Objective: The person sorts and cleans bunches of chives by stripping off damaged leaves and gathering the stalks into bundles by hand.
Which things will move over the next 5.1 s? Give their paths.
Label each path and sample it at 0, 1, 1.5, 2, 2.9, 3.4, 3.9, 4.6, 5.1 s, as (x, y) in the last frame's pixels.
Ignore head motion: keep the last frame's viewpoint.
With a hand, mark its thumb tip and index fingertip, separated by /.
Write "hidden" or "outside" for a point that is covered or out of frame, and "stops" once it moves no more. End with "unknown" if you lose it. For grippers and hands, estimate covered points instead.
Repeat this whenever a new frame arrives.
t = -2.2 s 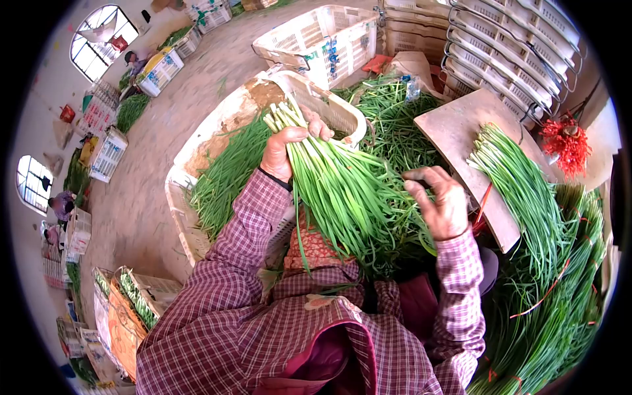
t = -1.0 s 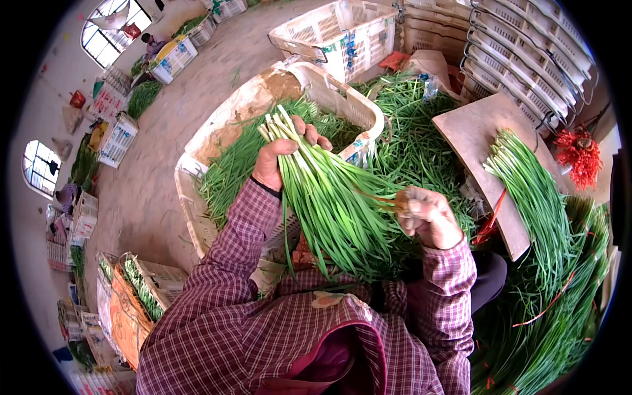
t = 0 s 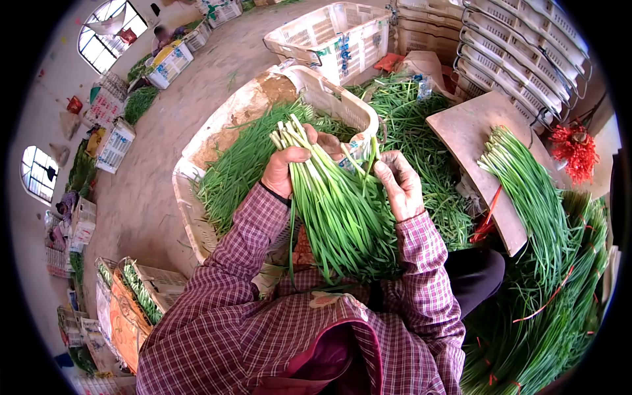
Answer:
bunch of green chives: (331, 199) (326, 202) (329, 199) (329, 202) (327, 200) (332, 194) (301, 111) (315, 106) (317, 110)
left hand: (306, 152)/(312, 141) (321, 159)/(326, 143) (315, 156)/(318, 141) (323, 158)/(327, 143) (318, 156)/(326, 131) (338, 145)/(342, 133) (218, 33)/(221, 30) (263, 20)/(268, 20) (289, 26)/(288, 20)
right hand: (376, 165)/(375, 164) (347, 181)/(357, 176) (379, 176)/(384, 158) (354, 167)/(362, 161) (406, 154)/(420, 150) (348, 155)/(354, 145) (427, 204)/(429, 199) (349, 177)/(353, 169) (410, 165)/(409, 167)

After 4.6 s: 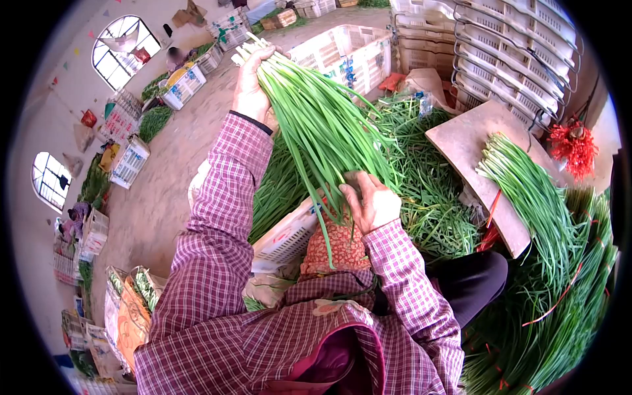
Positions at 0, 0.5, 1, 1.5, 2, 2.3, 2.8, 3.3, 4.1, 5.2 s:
bunch of green chives: (316, 123) (317, 126) (331, 127) (352, 140) (366, 147) (369, 150) (340, 114) (304, 153) (319, 201) (321, 202)
left hand: (269, 50)/(274, 49) (290, 55)/(290, 49) (340, 63)/(337, 52) (377, 86)/(378, 64) (401, 89)/(399, 73) (399, 87)/(398, 73) (325, 28)/(334, 23) (375, 210)/(377, 206) (372, 270)/(373, 265) (367, 269)/(368, 267)
right hand: (347, 184)/(351, 177) (397, 168)/(397, 170) (488, 176)/(489, 178) (502, 169)/(502, 165) (386, 128)/(397, 117) (392, 113)/(402, 104) (437, 121)/(441, 103) (427, 194)/(430, 183) (349, 214)/(344, 208) (354, 225)/(350, 219)

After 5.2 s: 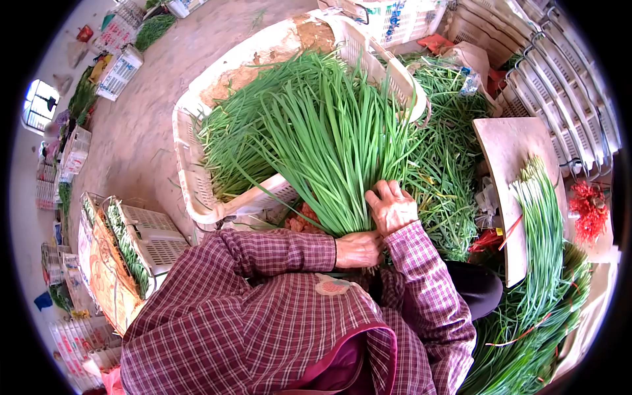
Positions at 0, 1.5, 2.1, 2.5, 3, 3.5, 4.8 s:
left hand: (372, 251)/(373, 248) (373, 262)/(368, 265) (380, 257)/(392, 251) (374, 260)/(376, 259) (370, 260)/(367, 259) (369, 245)/(367, 243) (367, 259)/(370, 256)
right hand: (376, 203)/(373, 196) (396, 193)/(401, 196) (362, 212)/(369, 206) (370, 221)/(374, 224) (401, 203)/(412, 186) (472, 206)/(477, 195) (376, 181)/(375, 175)

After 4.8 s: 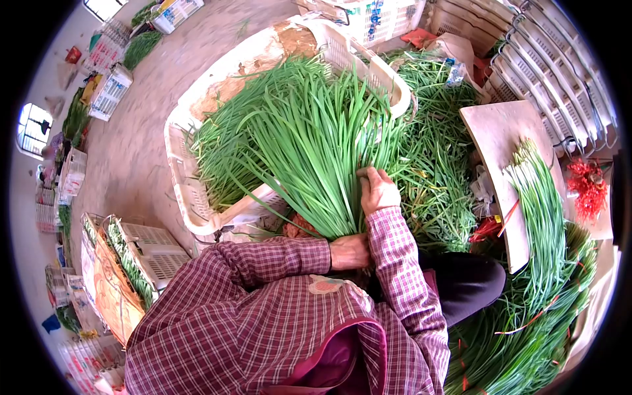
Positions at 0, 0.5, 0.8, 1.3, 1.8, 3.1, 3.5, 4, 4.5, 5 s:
bunch of green chives: (321, 158) (320, 157) (319, 158) (319, 158) (320, 158) (321, 157) (319, 157) (319, 156) (326, 158) (344, 166)
yellowed chive leaf: hidden hidden hidden hidden hidden (367, 124) (368, 124) (366, 131) (425, 155) (469, 174)
left hand: (364, 257)/(367, 254) (364, 260)/(372, 259) (367, 259)/(374, 257) (365, 252)/(370, 249) (370, 253)/(371, 253) (369, 256)/(376, 250) (366, 254)/(372, 251) (366, 255)/(371, 251) (366, 252)/(366, 252) (380, 253)/(388, 248)
right hand: (365, 178)/(364, 173) (355, 182)/(357, 176) (350, 183)/(359, 174) (359, 178)/(358, 174) (350, 182)/(352, 180) (367, 182)/(367, 181) (369, 165)/(371, 160) (357, 152)/(360, 154) (394, 169)/(394, 172) (453, 176)/(450, 176)

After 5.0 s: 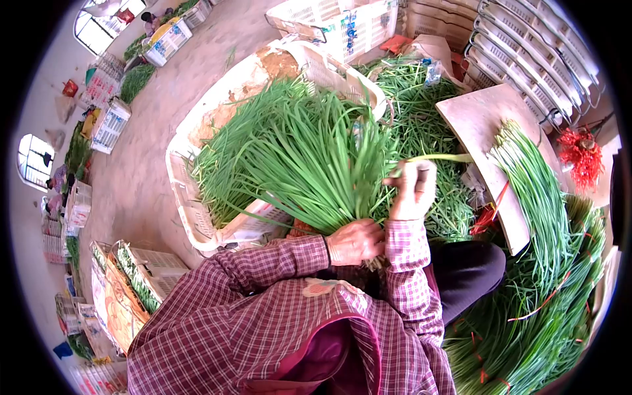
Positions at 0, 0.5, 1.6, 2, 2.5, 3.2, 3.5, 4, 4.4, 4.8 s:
bunch of green chives: (324, 173) (344, 111) (413, 103) (422, 101) (435, 109) (415, 110) (421, 110) (429, 120) (432, 125) (429, 120)
yellowed chive leaf: (434, 157) (494, 166) hidden hidden hidden hidden hidden hidden hidden hidden
long yellow-tipped chive leaf: hidden hidden hidden hidden (519, 246) (511, 323) hidden hidden hidden hidden
left hand: (368, 251)/(376, 244) (336, 66)/(335, 40) outside outside (438, 21)/(439, 18) (393, 5)/outside outside outside outside outside
right hand: (418, 162)/(416, 162) (479, 179)/(481, 169) (473, 218)/(469, 207) (459, 192)/(467, 184) (523, 252)/(514, 253) (519, 297)/(513, 290) (501, 268)/(503, 267) (505, 268)/(504, 264) (486, 245)/(494, 239) (494, 230)/(498, 229)

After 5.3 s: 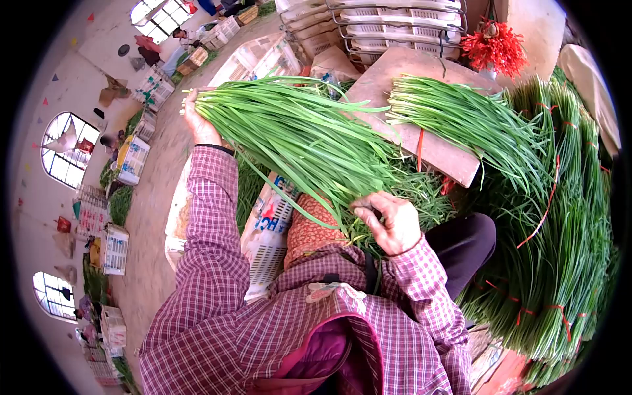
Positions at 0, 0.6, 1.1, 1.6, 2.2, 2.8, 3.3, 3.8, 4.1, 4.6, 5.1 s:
bunch of green chives: (291, 133) (291, 134) (291, 136) (294, 140) (289, 142) (280, 140) (275, 147) (270, 140) (274, 139) (271, 132) (282, 127)
left hand: (194, 91)/(208, 90) (192, 93)/(205, 90) (191, 95)/(205, 91) (200, 92)/(212, 90) (208, 87)/(219, 86) (222, 85)/(226, 80) (249, 89)/(244, 82) (226, 83)/(224, 78) (171, 92)/(179, 89) (161, 91)/(166, 84) (167, 99)/(181, 90)
right hand: (365, 210)/(364, 201) (346, 206)/(348, 195) (335, 205)/(333, 190) (325, 200)/(326, 187) (328, 192)/(330, 191) (330, 195)/(335, 191) (360, 205)/(363, 208) (417, 232)/(418, 237) (410, 227)/(412, 226) (343, 182)/(346, 136) (410, 212)/(412, 209)

